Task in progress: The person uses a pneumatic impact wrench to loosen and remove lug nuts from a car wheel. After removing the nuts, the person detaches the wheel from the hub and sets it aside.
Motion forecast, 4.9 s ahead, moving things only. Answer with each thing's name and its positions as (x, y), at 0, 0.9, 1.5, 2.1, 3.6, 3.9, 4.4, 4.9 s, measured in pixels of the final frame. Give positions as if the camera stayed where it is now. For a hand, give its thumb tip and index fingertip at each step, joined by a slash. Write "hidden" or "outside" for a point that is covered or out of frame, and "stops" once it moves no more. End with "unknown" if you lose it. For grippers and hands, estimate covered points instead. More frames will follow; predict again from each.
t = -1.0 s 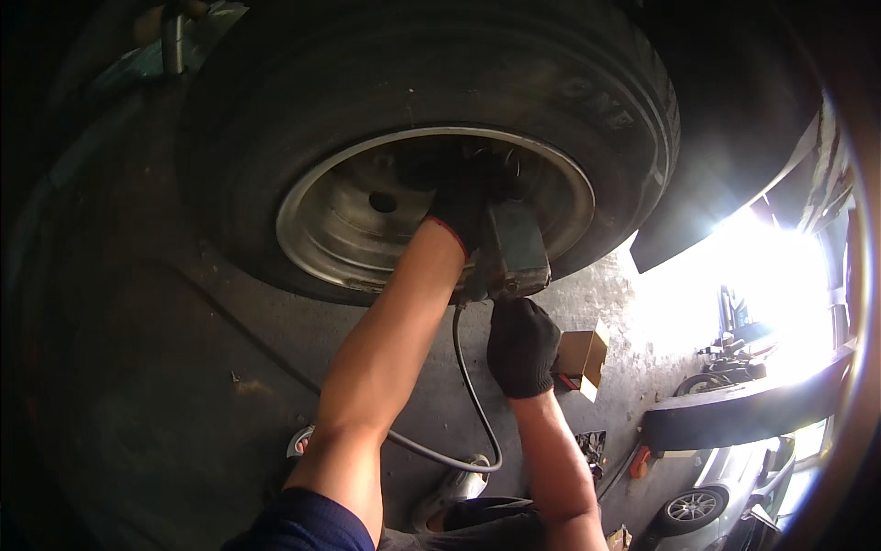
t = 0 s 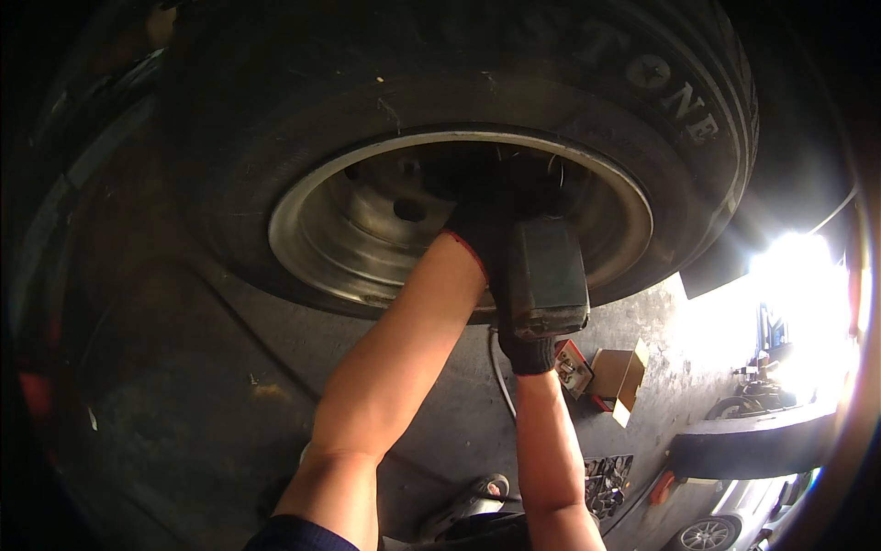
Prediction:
left hand: (552, 173)/(554, 165) (547, 182)/(547, 175) (547, 173)/(549, 167) (547, 161)/(546, 158) (549, 180)/(547, 171) (536, 172)/(544, 173) (542, 167)/(552, 174) (531, 163)/(545, 169)

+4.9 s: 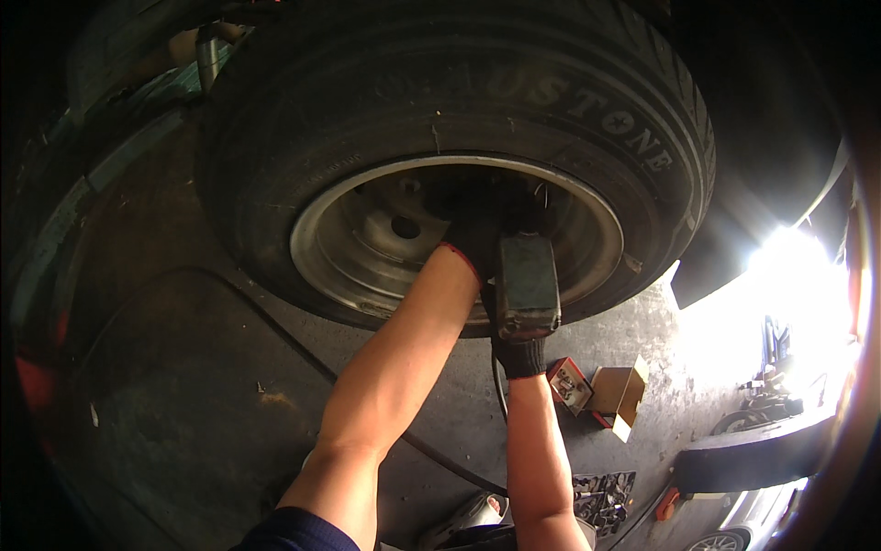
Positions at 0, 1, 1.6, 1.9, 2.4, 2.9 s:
pneumatic impact wrench: (526, 282) (536, 287) (547, 397) (552, 453) (499, 468) (539, 463)
steel lug nut socket: hidden hidden (523, 266) (506, 351) (493, 407) (509, 481)
left hand: (520, 184)/(534, 189) (528, 192)/(539, 199) (534, 291)/(531, 310) (520, 363)/(516, 371) (501, 432)/(483, 438) (504, 491)/(490, 481)
right hand: (480, 297)/(492, 276) (478, 299)/(484, 273) (496, 380)/(508, 352) (505, 438)/(505, 421) (479, 457)/(475, 450) (497, 440)/(503, 408)

